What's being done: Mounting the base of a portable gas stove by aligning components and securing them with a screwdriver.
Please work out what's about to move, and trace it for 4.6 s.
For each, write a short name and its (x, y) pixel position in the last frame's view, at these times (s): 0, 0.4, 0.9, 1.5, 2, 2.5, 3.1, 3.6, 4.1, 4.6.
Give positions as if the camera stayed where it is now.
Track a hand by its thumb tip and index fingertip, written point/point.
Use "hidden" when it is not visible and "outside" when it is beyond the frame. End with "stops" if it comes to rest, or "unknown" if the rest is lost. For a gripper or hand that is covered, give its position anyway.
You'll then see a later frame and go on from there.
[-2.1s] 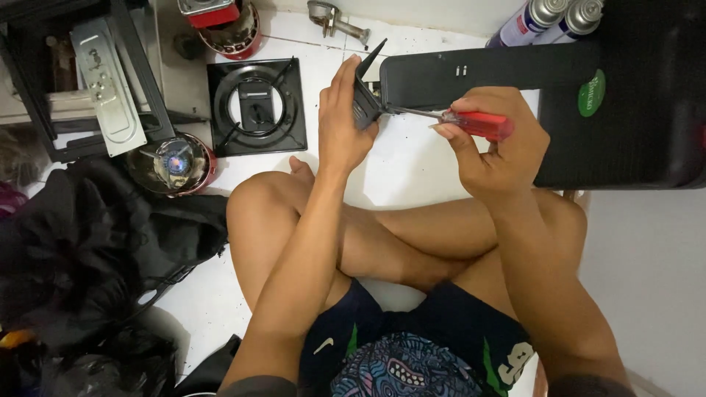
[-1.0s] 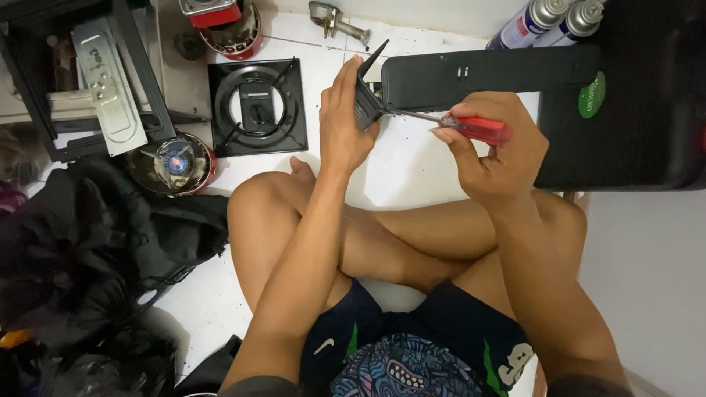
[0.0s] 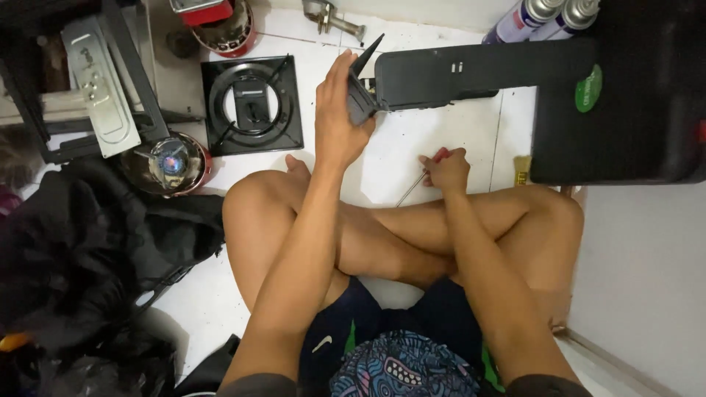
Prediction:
black portable gas stove body: (483, 71) (485, 72) (487, 74) (488, 88) (489, 90) (488, 90) (486, 90) (488, 90) (493, 93) (486, 81)
black angled stove cover panel: (361, 90) (361, 92) (361, 93) (362, 96) (363, 96) (364, 96) (362, 96) (370, 95) stops
left hand: (375, 119)/(355, 57) (380, 119)/(356, 59) (377, 121)/(356, 60) (375, 134)/(359, 62) (374, 139)/(368, 63) (374, 138)/(372, 64) (370, 140)/(371, 65) (390, 140)/(378, 60) (390, 140)/(383, 62) (392, 137)/(385, 64)
right hand: (422, 157)/(442, 158) (437, 124)/(460, 105) (415, 107)/(411, 53) (423, 131)/(410, 67) (421, 136)/(410, 71) (421, 133)/(410, 69) (414, 131)/(407, 71) (419, 132)/(417, 61) (406, 137)/(415, 77) (390, 132)/(400, 108)

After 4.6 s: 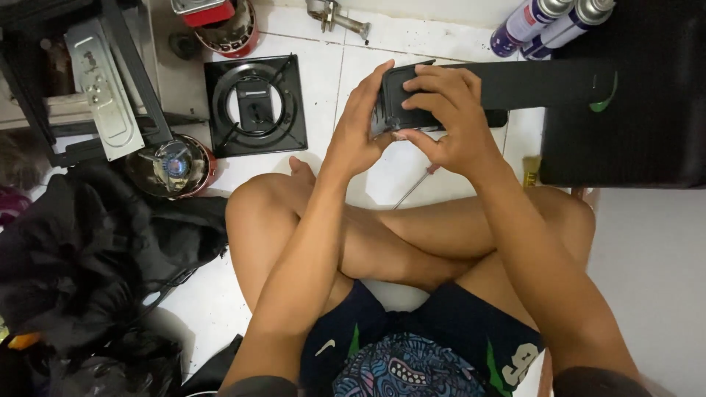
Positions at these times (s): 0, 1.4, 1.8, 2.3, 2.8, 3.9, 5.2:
left hand: (397, 140)/(391, 68) (396, 140)/(393, 67) (401, 136)/(392, 65) (404, 138)/(394, 67) (408, 138)/(395, 63) (411, 128)/(394, 64) (410, 135)/(391, 66)
right hand: (395, 137)/(406, 112) (393, 136)/(397, 130) (398, 126)/(399, 126) (397, 125)/(398, 124) (396, 120)/(398, 117) stops

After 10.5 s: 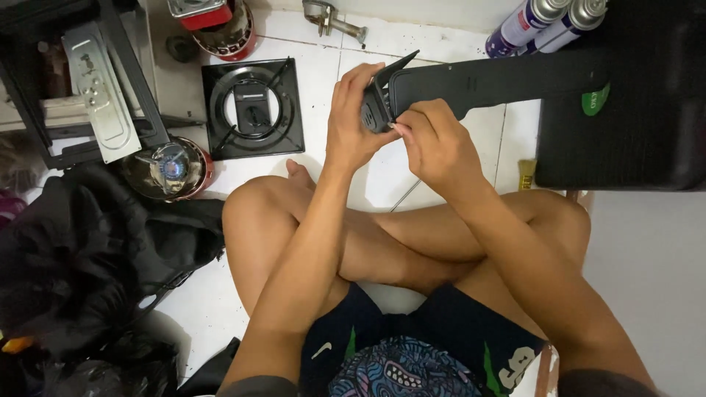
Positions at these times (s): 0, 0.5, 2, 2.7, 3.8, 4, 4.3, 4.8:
left hand: (409, 131)/(383, 68) (414, 130)/(387, 70) (418, 129)/(389, 70) (419, 129)/(387, 69) (419, 131)/(389, 71) (417, 131)/(390, 71) (420, 131)/(389, 73) (420, 140)/(390, 72)
right hand: (400, 125)/(401, 121) (403, 127)/(402, 122) (405, 127)/(403, 121) (403, 125)/(401, 123) (402, 131)/(408, 128) (403, 132)/(408, 129) (406, 135)/(408, 133) (413, 128)/(409, 121)

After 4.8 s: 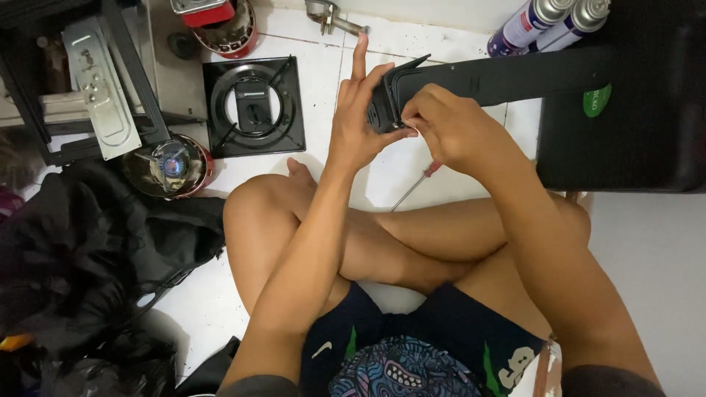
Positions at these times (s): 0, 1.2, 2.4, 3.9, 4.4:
black portable gas stove body: (501, 79) (501, 76) (504, 65) (506, 87) (507, 86)
left hand: (422, 138)/(393, 69) (427, 138)/(393, 68) (427, 144)/(395, 69) (422, 154)/(387, 62) (428, 150)/(402, 68)
right hand: (416, 125)/(413, 118) (446, 103)/(446, 97) (471, 106)/(468, 102) (493, 103)/(484, 100) (494, 101)/(486, 100)

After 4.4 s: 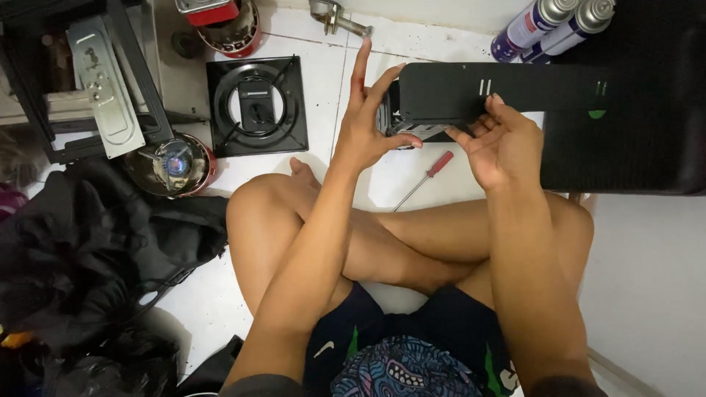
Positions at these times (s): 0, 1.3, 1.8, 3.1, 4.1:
right hand: (497, 103)/(489, 102) (489, 111)/(481, 109) (486, 111)/(478, 110) (489, 112)/(482, 115) (488, 114)/(480, 116)

